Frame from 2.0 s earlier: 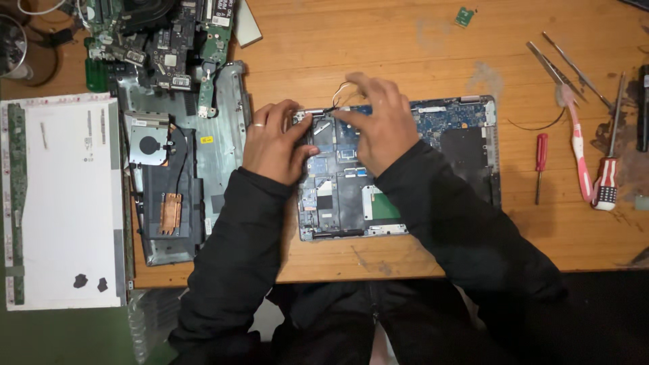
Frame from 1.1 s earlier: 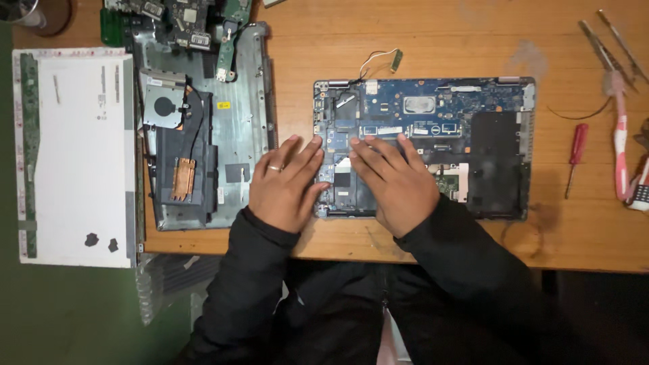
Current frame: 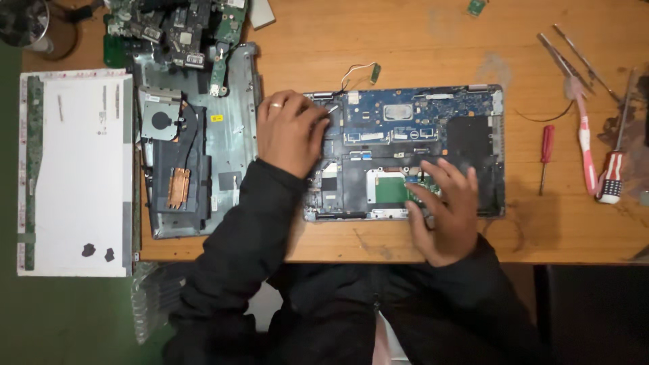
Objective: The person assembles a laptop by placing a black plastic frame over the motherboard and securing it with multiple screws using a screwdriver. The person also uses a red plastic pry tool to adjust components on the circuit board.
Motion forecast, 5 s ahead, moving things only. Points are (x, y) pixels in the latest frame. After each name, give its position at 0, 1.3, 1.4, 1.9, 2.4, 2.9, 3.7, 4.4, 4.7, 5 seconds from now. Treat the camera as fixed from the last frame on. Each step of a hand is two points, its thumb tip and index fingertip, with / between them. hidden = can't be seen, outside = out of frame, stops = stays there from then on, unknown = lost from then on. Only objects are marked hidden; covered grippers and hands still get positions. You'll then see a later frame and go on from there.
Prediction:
small red screwdriver: (546, 153) (546, 153) (544, 149) (546, 116) (346, 72) (340, 89) (338, 90) hidden hidden hidden
left hand: (324, 120)/(324, 114) (329, 119)/(325, 117) (330, 121)/(326, 118) (332, 122)/(328, 121) (330, 121)/(326, 121) (329, 120)/(327, 116) (304, 103)/(309, 99) (327, 122)/(328, 111) (326, 122)/(327, 116) (325, 123)/(326, 118)
right hand: (409, 204)/(409, 187) (548, 162)/(565, 152) (553, 159)/(569, 148) (539, 125)/(556, 121) (348, 81)/(348, 31) (345, 98)/(333, 70) (340, 99)/(333, 81) (326, 90)/(328, 75) (328, 92)/(339, 72) (332, 100)/(333, 82)

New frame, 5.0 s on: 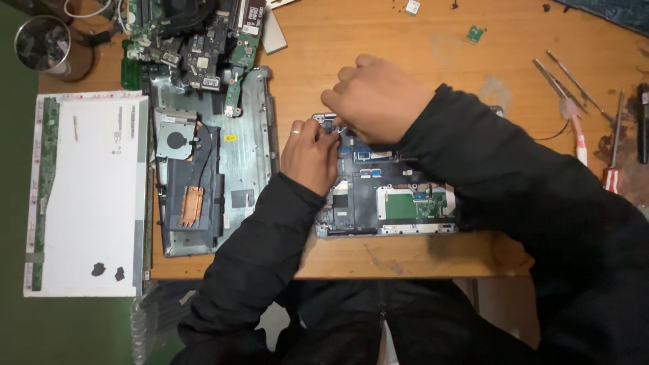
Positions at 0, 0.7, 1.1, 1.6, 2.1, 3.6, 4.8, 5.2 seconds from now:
small red screwdriver: hidden hidden (442, 107) (576, 88) (555, 89) (532, 94) (550, 109) (550, 109)
left hand: (334, 145)/(335, 140) (333, 147)/(336, 135) (336, 144)/(338, 137) (334, 145)/(334, 137) (332, 140)/(330, 132) (343, 243)/(328, 218) (255, 113)/(255, 109) (237, 109)/(236, 103)
right hand: (343, 123)/(344, 107) (331, 129)/(331, 114) (423, 108)/(437, 108) (585, 87)/(579, 96) (560, 92)/(555, 85) (543, 119)/(547, 112) (592, 169)/(572, 177) (610, 178)/(607, 175)

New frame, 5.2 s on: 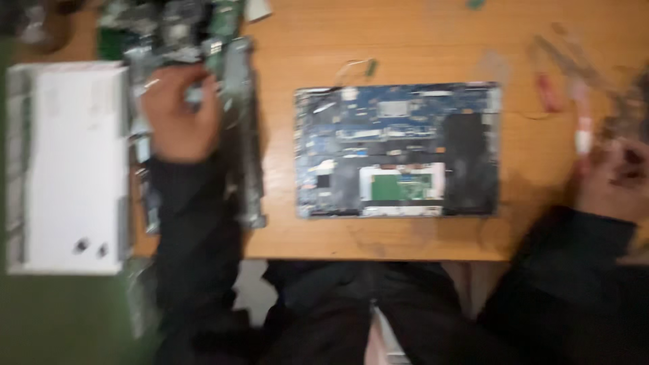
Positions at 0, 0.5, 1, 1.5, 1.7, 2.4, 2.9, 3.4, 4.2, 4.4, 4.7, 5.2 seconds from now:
large screwdriver with stars-and-stripes handle: hidden (631, 142) outside (514, 212) (523, 210) hidden hidden (490, 49) (354, 102) (347, 111) (328, 129) (322, 129)
left hand: (209, 81)/(207, 74) (252, 197)/(246, 191) (282, 212)/(274, 200) (313, 194)/(311, 188) (317, 196)/(315, 191) (297, 142)/(296, 143) (306, 146)/(306, 146) (306, 132)/(315, 138) (270, 115)/(289, 113) (283, 120)/(296, 119) (307, 143)/(312, 134) (321, 155)/(325, 151)
right hand: (611, 160)/(608, 157) (615, 169)/(621, 167) (647, 162)/outside (476, 201)/(508, 176) (477, 188)/(496, 166) (455, 87)/(469, 63) (454, 89)/(468, 64) (396, 89)/(383, 81) (341, 132)/(342, 144) (341, 138)/(338, 144) (328, 159)/(330, 150) (322, 169)/(326, 148)

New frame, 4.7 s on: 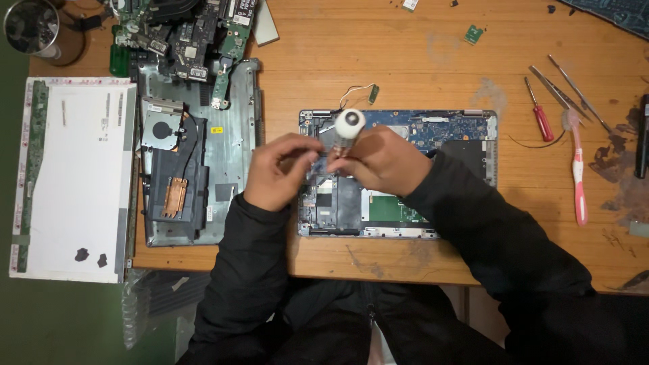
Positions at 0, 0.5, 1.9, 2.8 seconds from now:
large screwdriver with stars-and-stripes handle: (342, 144) (332, 144) (366, 127) (376, 125)
left hand: (313, 155)/(319, 147) (326, 167)/(330, 164) (233, 94)/(231, 93) (249, 90)/(249, 84)
right hand: (334, 172)/(336, 163) (329, 181)/(332, 161) (347, 147)/(354, 136) (351, 145)/(356, 134)

